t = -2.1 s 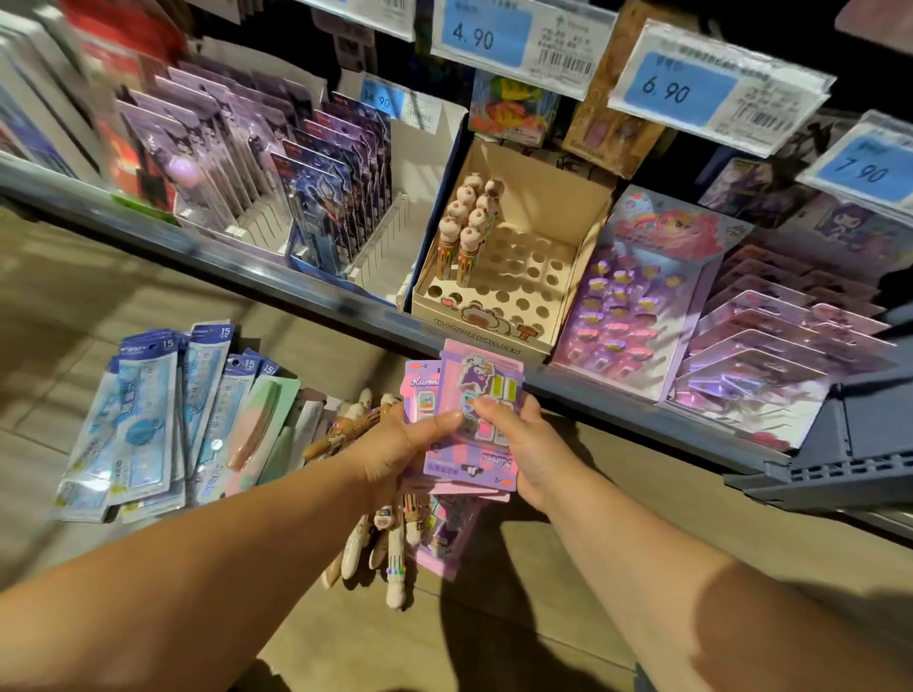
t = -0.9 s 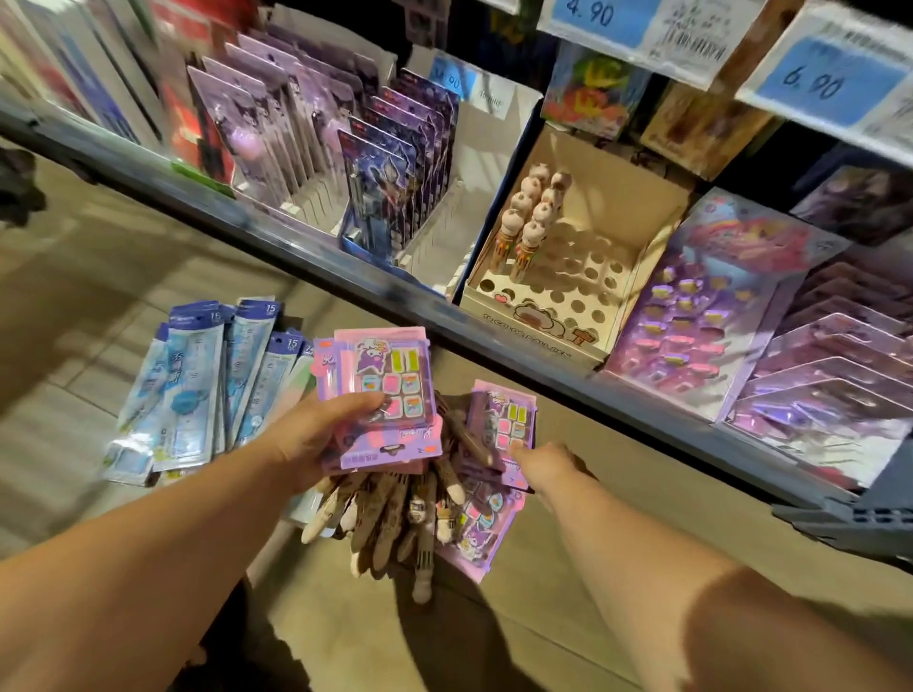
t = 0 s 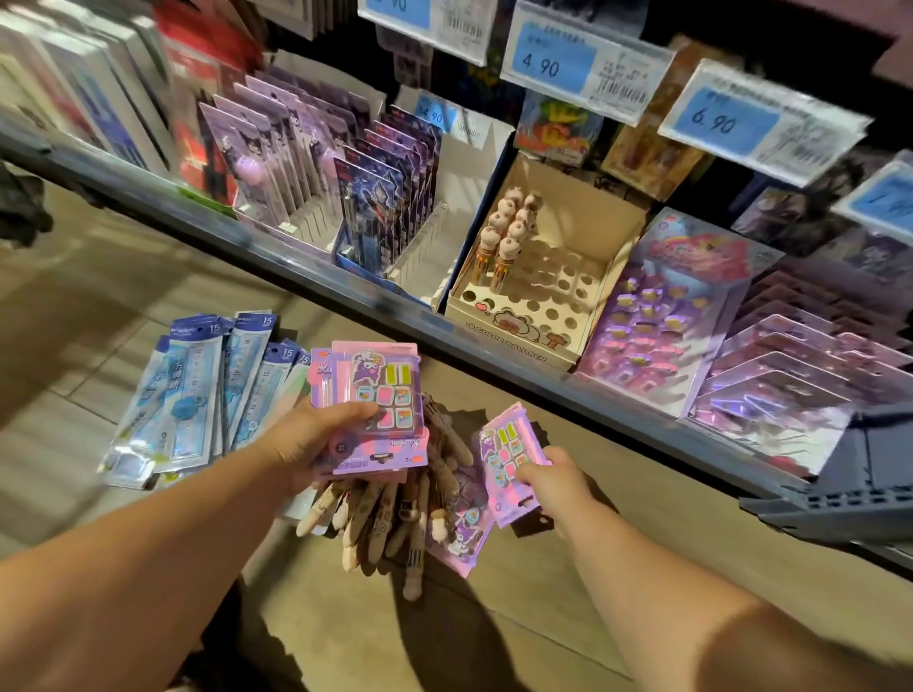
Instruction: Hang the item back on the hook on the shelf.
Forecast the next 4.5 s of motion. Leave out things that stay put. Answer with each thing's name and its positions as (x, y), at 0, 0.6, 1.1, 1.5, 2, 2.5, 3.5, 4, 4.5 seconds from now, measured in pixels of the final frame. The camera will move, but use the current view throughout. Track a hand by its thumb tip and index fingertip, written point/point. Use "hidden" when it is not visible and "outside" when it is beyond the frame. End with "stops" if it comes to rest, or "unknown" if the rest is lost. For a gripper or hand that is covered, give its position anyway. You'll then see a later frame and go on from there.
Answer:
pink Kuromi eraser pack: (511, 462) (609, 349) (792, 288) outside outside outside outside outside outside
pink Kuromi eraser pack: (378, 407) (461, 303) (582, 146) (760, 75) outside outside outside outside outside
pink Kuromi eraser pack: (321, 382) (388, 258) (470, 109) (613, 96) outside outside outside outside outside
left hand: (393, 420)/(383, 402) (462, 329)/(448, 299) (554, 253)/(520, 223) (764, 216)/(656, 215) (840, 31)/(697, 99) outside/(708, 45) outside/(638, 8) outside/(641, 3) outside/(633, 2)
right hand: (518, 473)/(526, 467) (603, 316)/(608, 281) (726, 222)/(706, 171) (789, 135)/(820, 20) outside outside outside outside outside

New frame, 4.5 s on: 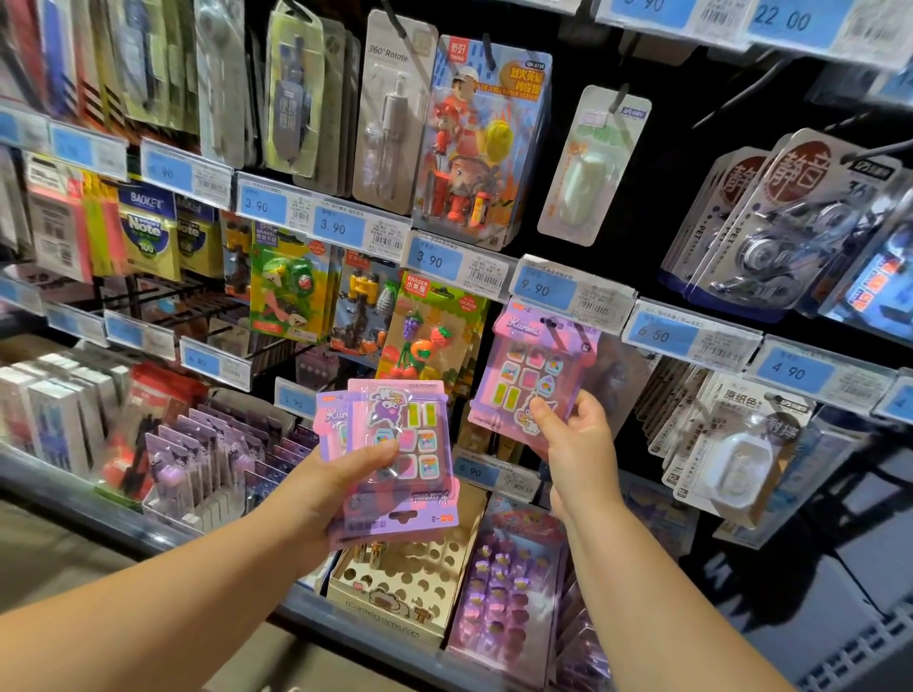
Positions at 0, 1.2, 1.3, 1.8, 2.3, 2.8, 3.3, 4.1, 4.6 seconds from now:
pink Kuromi eraser pack: (404, 454) (490, 491) (486, 513) (490, 498) (550, 420) (542, 387) (543, 376) (543, 376) hidden
pink Kuromi eraser pack: (334, 431) (353, 513) (364, 527) (397, 513) (413, 511) (402, 491) (388, 493) (499, 461) (551, 403)
pink Kuromi eraser pack: hidden hidden hidden hidden (466, 460) (448, 452) (455, 478) (409, 482) (405, 474)
left hand: (400, 454)/(401, 437) (401, 444)/(409, 473) (418, 460)/(421, 491) (434, 457)/(427, 465) (429, 468)/(431, 464) (415, 458)/(414, 454) (414, 449)/(420, 448) (418, 460)/(420, 464) (411, 457)/(418, 452)
right hand: (533, 400)/(544, 387) (531, 441)/(522, 441) (517, 452)/(510, 455) (469, 485)/(477, 452) (548, 412)/(555, 401) (548, 379)/(554, 384) (461, 432)/(482, 461) (504, 456)/(509, 438) (543, 409)/(551, 391)

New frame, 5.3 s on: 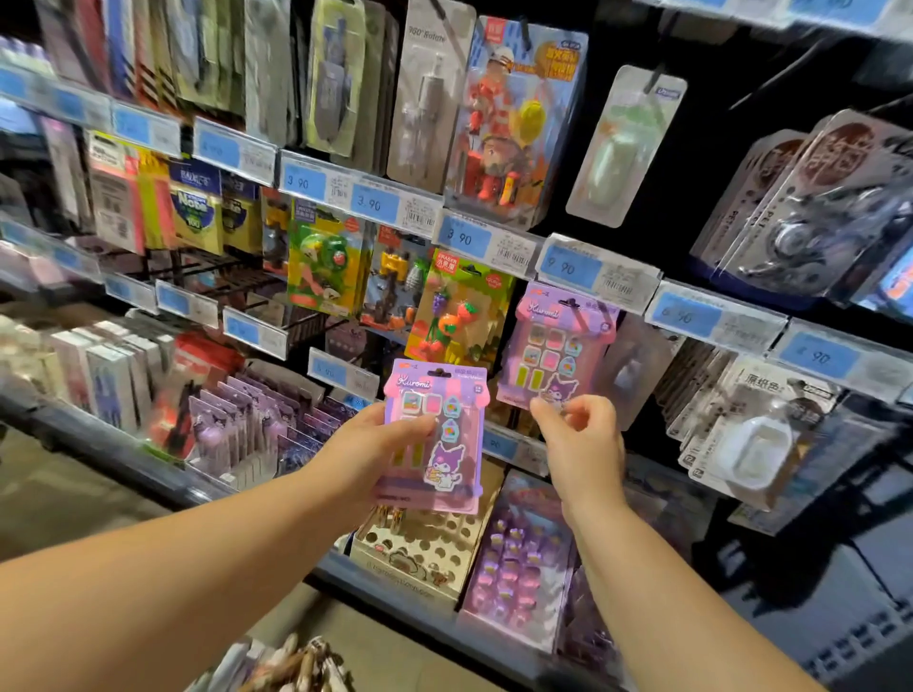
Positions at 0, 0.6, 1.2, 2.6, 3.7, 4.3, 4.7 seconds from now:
pink Kuromi eraser pack: (434, 437) (526, 390) (549, 360) (542, 348) hidden hidden hidden
left hand: (436, 419)/(441, 413) (500, 426)/(496, 425) (530, 381)/(497, 382) (517, 372)/(483, 358) outside/(312, 682) outside outside
right hand: (537, 394)/(561, 409) (544, 405)/(536, 393) (574, 372)/(570, 365) (564, 362)/(586, 380) outside outside outside

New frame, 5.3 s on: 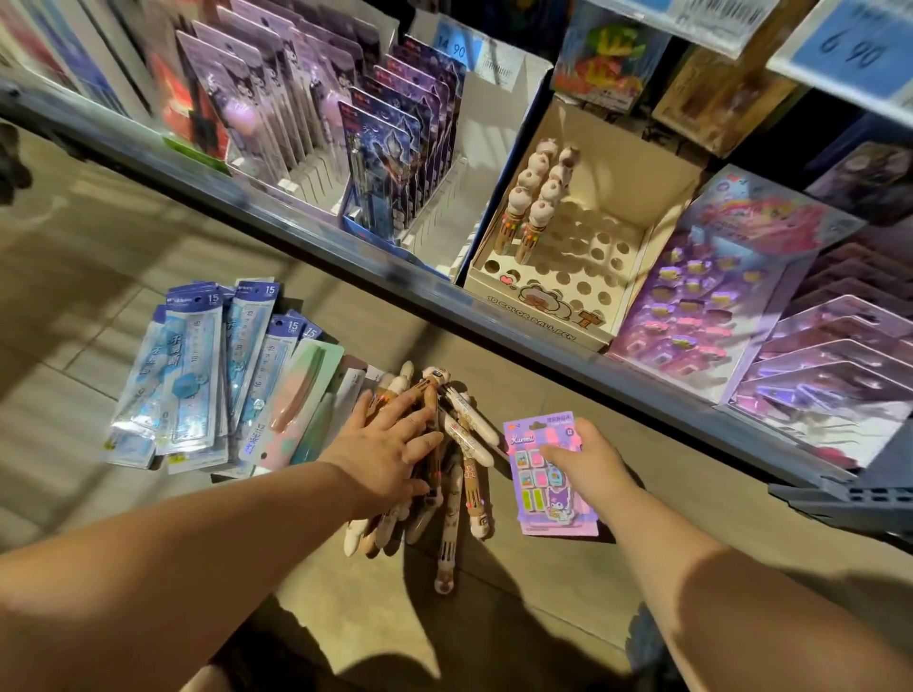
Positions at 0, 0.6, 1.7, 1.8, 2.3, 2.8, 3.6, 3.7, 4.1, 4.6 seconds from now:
pink Kuromi eraser packs: (549, 475) (535, 355) outside outside outside outside stops
left hand: (432, 477)/(448, 425) (528, 397)/(535, 372) outside outside outside outside (388, 450)/(375, 382) (394, 454)/(385, 384) (404, 442)/(400, 375) (405, 427)/(401, 378)
right hand: (540, 446)/(549, 435) (548, 328)/(545, 322) unknown

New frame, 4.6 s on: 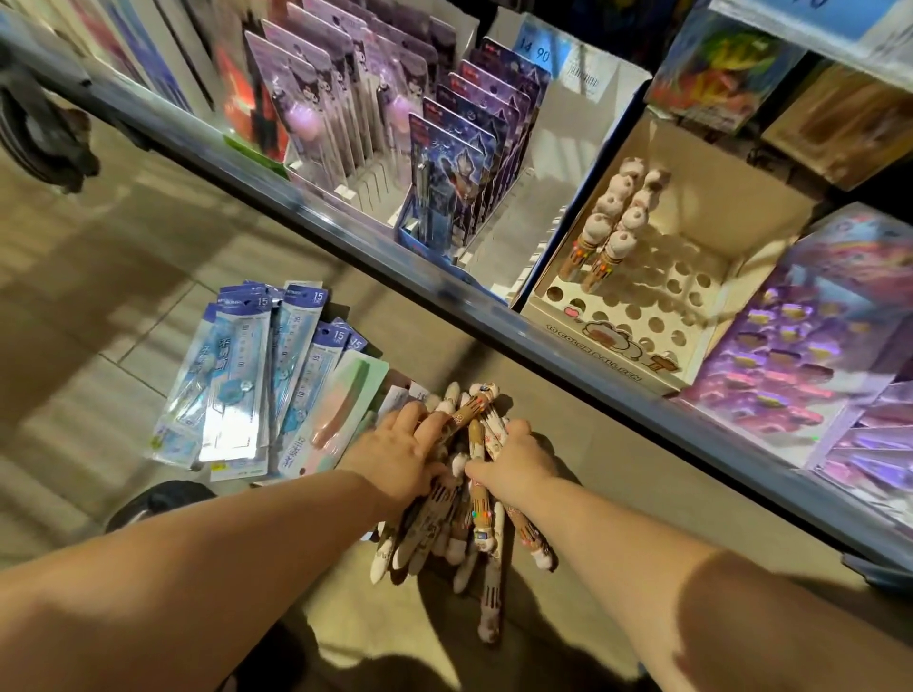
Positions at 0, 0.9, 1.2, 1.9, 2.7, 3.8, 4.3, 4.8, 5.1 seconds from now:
cream multicolor pen: (495, 432) (496, 418) (507, 389) (504, 364) (372, 305) (461, 234) hidden hidden (528, 307)
brown multicolor pen with cream topper: (462, 415) (447, 389) (463, 395) (467, 379) (405, 327) (420, 242) (399, 247) (423, 230) (469, 255)
left hand: (447, 457)/(446, 403) (418, 412)/(421, 410) (435, 437)/(445, 456) (487, 401)/(482, 426) (424, 319)/(448, 356) (457, 259)/(467, 274) (471, 305)/(479, 341) (500, 301)/(503, 327) (518, 333)/(504, 335)
right hand: (464, 463)/(503, 433) (490, 453)/(485, 451) (483, 425)/(482, 419) (464, 360)/(455, 361) (427, 345)/(459, 327) (433, 319)/(432, 332) (415, 353)/(407, 411) (478, 279)/(475, 375) (514, 250)/(524, 225)

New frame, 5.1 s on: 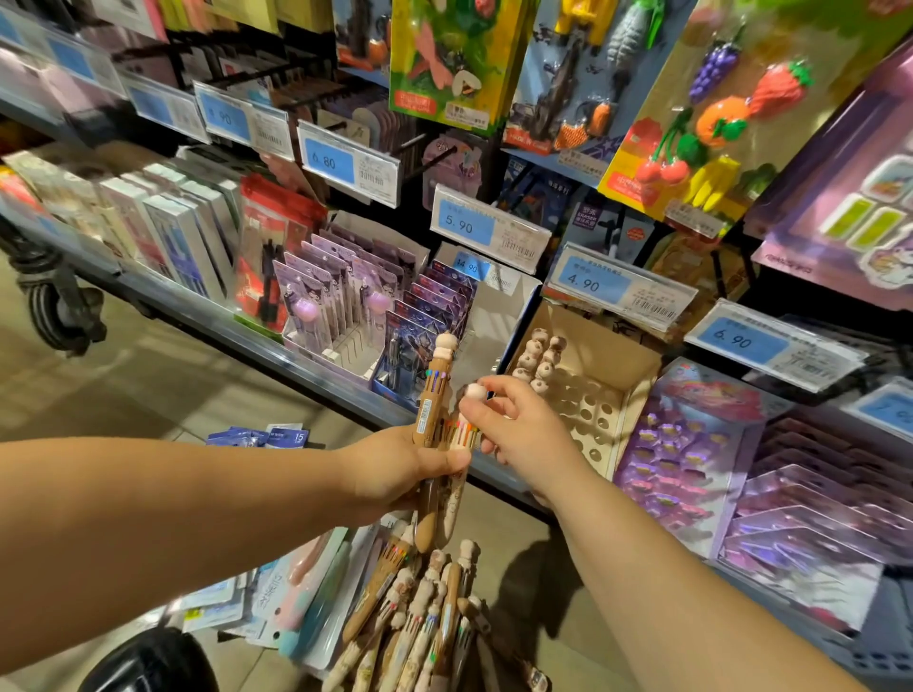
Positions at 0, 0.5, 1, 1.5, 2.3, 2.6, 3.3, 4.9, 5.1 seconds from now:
cream multicolor pen: (461, 454) (511, 371) (511, 373) (511, 375) (511, 378) (511, 378) (511, 378) hidden hidden
cream multicolor pen: hidden (445, 404) (437, 433) (464, 442) (545, 400) (536, 404) (539, 384) hidden hidden
brown multicolor pen: hidden hidden hidden (457, 414) (431, 431) (437, 430) (470, 446) (581, 356) (574, 357)
brown multicolor pen with cream topper: (432, 407) (426, 388) (419, 396) (445, 399) (420, 413) (426, 414) (465, 416) (518, 394) (516, 390)
left hand: (469, 459)/(459, 462) (449, 435)/(448, 429) (448, 434)/(447, 431) (474, 447)/(478, 441) (449, 443)/(449, 444) (444, 454)/(456, 443) (498, 455)/(485, 466) (516, 402)/(523, 406) (514, 401)/(521, 404)
right hand: (462, 404)/(467, 386) (535, 345)/(543, 335) (513, 384)/(516, 366) (500, 367)/(490, 367) (543, 379)/(555, 374) (531, 387)/(539, 378) (485, 400)/(478, 406) (594, 365)/(599, 362) (589, 350)/(596, 347)

